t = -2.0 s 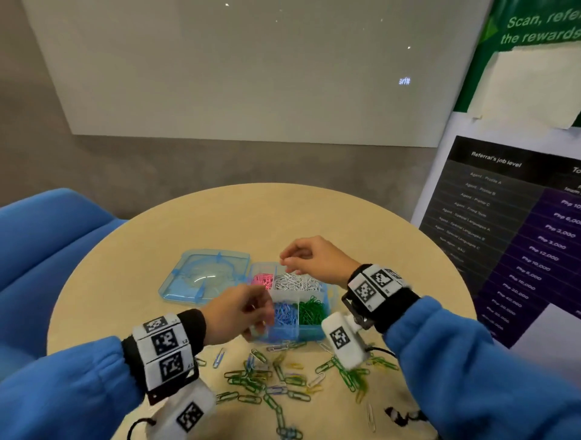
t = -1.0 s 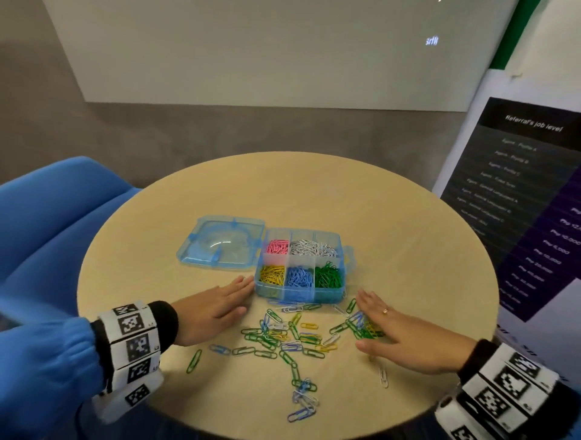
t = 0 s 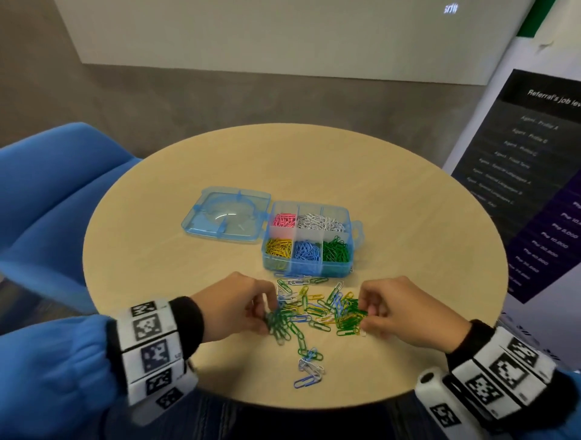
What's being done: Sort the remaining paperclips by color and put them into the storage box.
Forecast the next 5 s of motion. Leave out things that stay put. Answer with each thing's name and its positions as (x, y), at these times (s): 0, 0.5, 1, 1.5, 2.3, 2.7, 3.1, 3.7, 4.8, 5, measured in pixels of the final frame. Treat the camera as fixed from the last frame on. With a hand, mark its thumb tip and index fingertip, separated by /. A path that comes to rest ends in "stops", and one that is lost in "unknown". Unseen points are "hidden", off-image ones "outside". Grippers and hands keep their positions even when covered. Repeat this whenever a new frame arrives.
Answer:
pile of mixed-color paperclips: (313, 313) (318, 311) (332, 311) (337, 311) stops
white paperclip: (379, 325) (368, 302) hidden hidden hidden hidden hidden hidden hidden hidden
left hand: (268, 331)/(276, 312) (298, 346)/(292, 310) (312, 304)/(307, 297) (313, 269)/(311, 275) (344, 231)/(339, 233) (327, 230)/(327, 230) (301, 272)/(308, 272) (305, 289)/(308, 288) (293, 244)/(298, 244) (289, 291)/(286, 288)
right hand: (362, 324)/(361, 314) (358, 312)/(361, 308) (353, 310)/(356, 312) (362, 305)/(363, 307) (352, 242)/(352, 245) (365, 218)/(362, 224) (326, 248)/(326, 252) (334, 300)/(339, 302) (307, 307)/(310, 303) (311, 292)/(314, 291)

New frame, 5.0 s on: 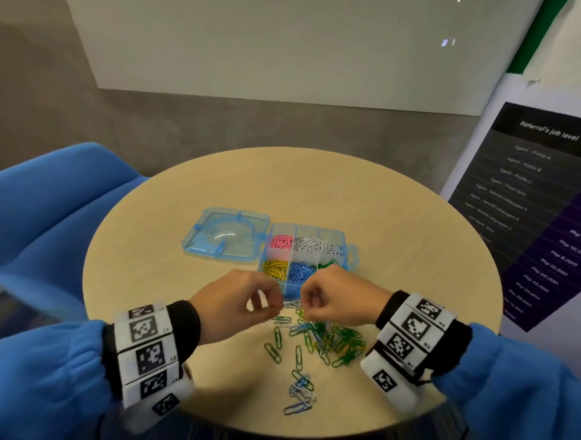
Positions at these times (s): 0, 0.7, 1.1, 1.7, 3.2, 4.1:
bunch of blue and white paperclips: (300, 396) (300, 376) (288, 354) (293, 309) hidden hidden
left hand: (282, 314)/(280, 311) (298, 379)/(289, 367) (281, 354)/(275, 350) (290, 310)/(286, 316) (271, 319)/(266, 313) (280, 300)/(281, 300)
right hand: (304, 316)/(307, 315) (304, 301)/(309, 302) (303, 281)/(302, 282) (300, 306)/(299, 302) (302, 294)/(295, 295) (322, 239)/(325, 245)

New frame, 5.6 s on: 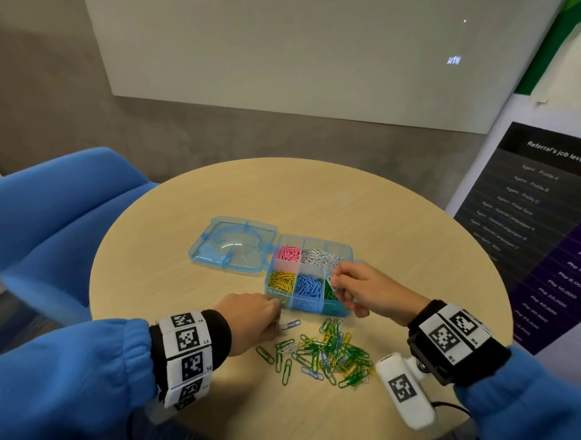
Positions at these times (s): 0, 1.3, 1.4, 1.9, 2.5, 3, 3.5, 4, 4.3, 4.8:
pile of mixed-color paperclips: (329, 354) (329, 354) (329, 354) (329, 354) (329, 354) (329, 354) (329, 354) (348, 359) (350, 360) (354, 366)
left hand: (284, 325)/(273, 316) (298, 353)/(288, 336) (299, 357)/(287, 335) (293, 339)/(286, 334) (320, 246)/(315, 244) (317, 257)/(318, 259) (313, 311)/(326, 309) (322, 366)/(342, 347) (312, 355)/(325, 346) (330, 371)/(337, 368)
right hand: (333, 281)/(336, 288) (337, 313)/(330, 313) (339, 319)/(332, 311) (349, 328)/(347, 330) (331, 281)/(330, 285) (317, 346)/(320, 346) (339, 251)/(343, 248) (361, 288)/(361, 283) (351, 310)/(356, 300) (382, 312)/(374, 317)

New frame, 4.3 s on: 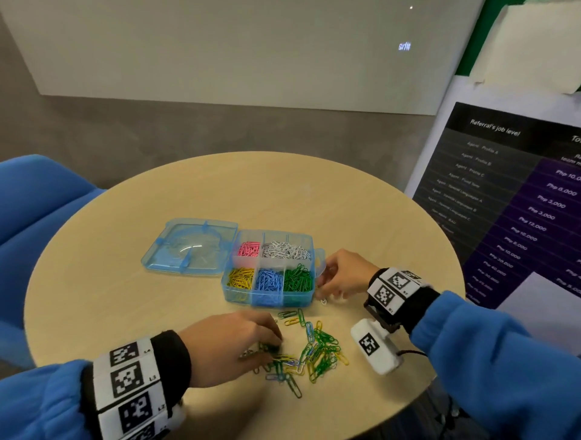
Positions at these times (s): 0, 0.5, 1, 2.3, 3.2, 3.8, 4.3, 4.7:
pile of mixed-color paperclips: (307, 352) (311, 355) (281, 352) stops
left hand: (277, 351)/(291, 339) (296, 364)/(304, 359) (292, 351)/(288, 341) (305, 364)/(303, 353) (273, 239)/(273, 240) (255, 314)/(262, 306) (264, 324)/(251, 319) (265, 339)/(260, 328)
right hand: (317, 299)/(321, 288) (345, 297)/(338, 303) (336, 365)/(335, 360) (324, 345)/(326, 343) (299, 233)/(293, 229) (331, 360)/(320, 305) (316, 340)/(322, 325) (311, 337)/(310, 334)

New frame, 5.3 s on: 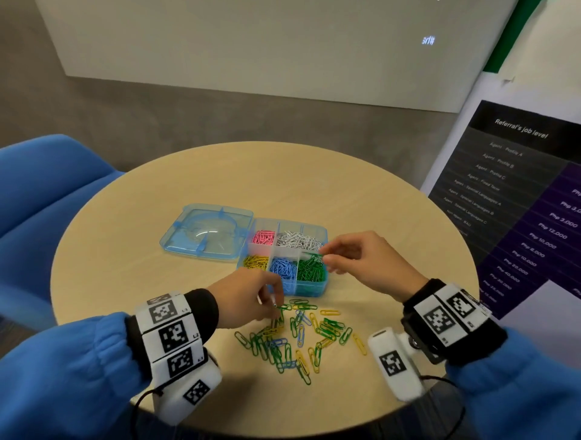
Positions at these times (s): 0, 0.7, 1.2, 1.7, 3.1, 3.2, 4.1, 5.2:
green paperclip: (334, 323) (321, 282) (311, 253) hidden hidden hidden hidden hidden
left hand: (280, 308)/(281, 304) (289, 279)/(295, 281) (278, 302)/(279, 301) (277, 319)/(284, 308) (307, 253)/(303, 255) (308, 251)/(305, 254) (241, 280)/(246, 280) (253, 347)/(258, 330)
right hand: (325, 259)/(321, 256) (330, 326)/(332, 326) (321, 252)/(321, 251) (352, 343)/(350, 342) (319, 260)/(318, 261) (316, 259)/(315, 257) (297, 243)/(296, 241) (363, 355)/(359, 357)

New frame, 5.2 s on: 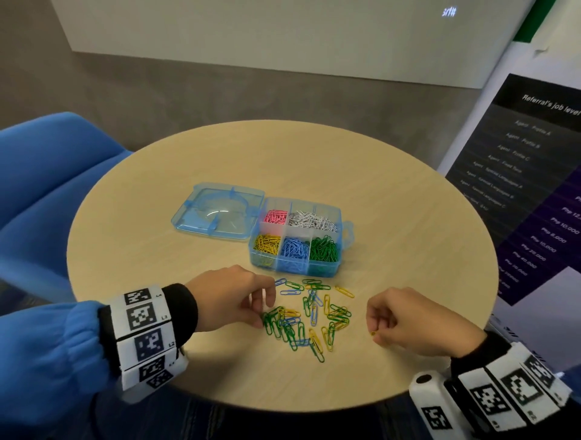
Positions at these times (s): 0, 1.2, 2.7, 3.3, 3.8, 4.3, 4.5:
left hand: (266, 324)/(271, 308) (274, 327)/(280, 303) (267, 306)/(268, 305) (325, 225)/(318, 228) (279, 291)/(302, 285) (278, 294)/(281, 292) (279, 289)/(284, 289)
right hand: (377, 335)/(374, 337) (317, 250)/(315, 246) (295, 321)/(295, 315) (342, 304)/(340, 305) (352, 327)/(337, 316) (362, 330)/(357, 323) (362, 332)/(360, 331)

